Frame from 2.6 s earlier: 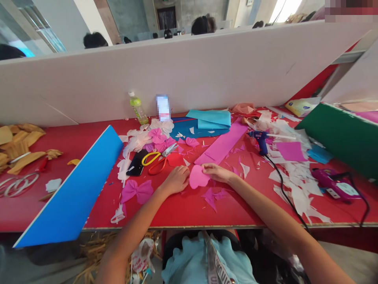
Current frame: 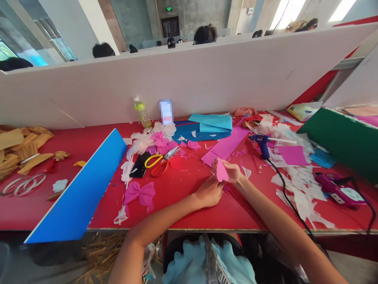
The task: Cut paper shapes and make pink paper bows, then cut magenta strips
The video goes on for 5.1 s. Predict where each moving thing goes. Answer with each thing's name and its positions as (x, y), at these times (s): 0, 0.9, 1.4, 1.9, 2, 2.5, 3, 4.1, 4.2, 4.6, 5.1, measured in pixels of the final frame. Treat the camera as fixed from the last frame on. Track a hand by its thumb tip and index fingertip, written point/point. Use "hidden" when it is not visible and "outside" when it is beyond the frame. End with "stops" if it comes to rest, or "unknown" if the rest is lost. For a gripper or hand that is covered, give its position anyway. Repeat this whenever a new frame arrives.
pink scalloped paper cutout: (221, 171) (231, 180) (198, 179) (199, 178) (198, 178) (198, 180) stops
right hand: (223, 165)/(219, 166) (232, 170)/(228, 171) (203, 173)/(205, 174) (203, 173)/(204, 175) (203, 173)/(203, 175) (201, 170)/(198, 169) stops

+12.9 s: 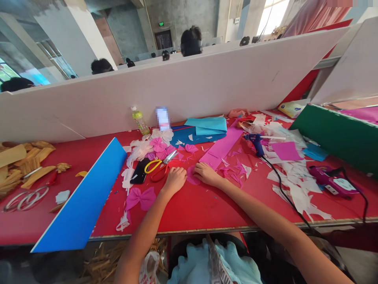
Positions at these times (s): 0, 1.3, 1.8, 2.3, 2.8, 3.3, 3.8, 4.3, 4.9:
pink scalloped paper cutout: (192, 176) (194, 181) (194, 183) (193, 178) (193, 178) (193, 181) (193, 180) (193, 181) (195, 183)

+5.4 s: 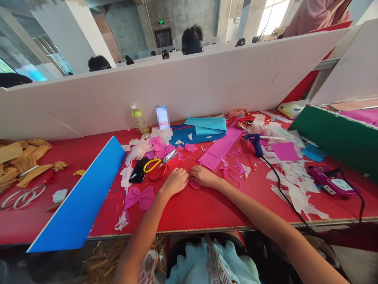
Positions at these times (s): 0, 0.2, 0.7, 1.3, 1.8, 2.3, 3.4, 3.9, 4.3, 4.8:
right hand: (190, 178)/(192, 179) (190, 178)/(191, 178) (194, 175)/(194, 176) (197, 174)/(197, 176) (196, 173)/(196, 174) (195, 176)/(194, 176) (198, 174)/(199, 176) (198, 173)/(196, 175) (198, 175)/(196, 177) (197, 176)/(196, 178)

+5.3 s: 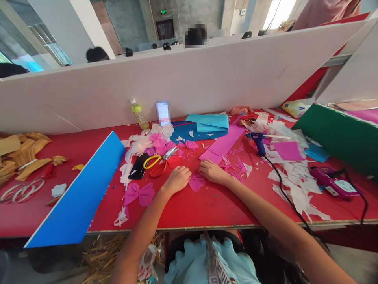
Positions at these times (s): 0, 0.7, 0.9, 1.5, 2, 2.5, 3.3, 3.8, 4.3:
pink scalloped paper cutout: (197, 182) (194, 170) (193, 171) (192, 170) (192, 170) (192, 170) (183, 155) (177, 158) (185, 161)
left hand: (190, 177)/(189, 179) (186, 172)/(185, 174) (186, 173)/(185, 174) (180, 167)/(179, 169) (186, 173)/(186, 174) (187, 173)/(186, 175) (184, 162)/(184, 166) (183, 163)/(188, 159) (189, 167)/(192, 166)
right hand: (199, 171)/(199, 173) (199, 171)/(197, 172) (198, 171)/(196, 172) (199, 170)/(197, 172) (197, 173)/(196, 174) (196, 175)/(196, 176) (211, 159)/(209, 161) (202, 166)/(199, 168) (191, 169)/(189, 173)

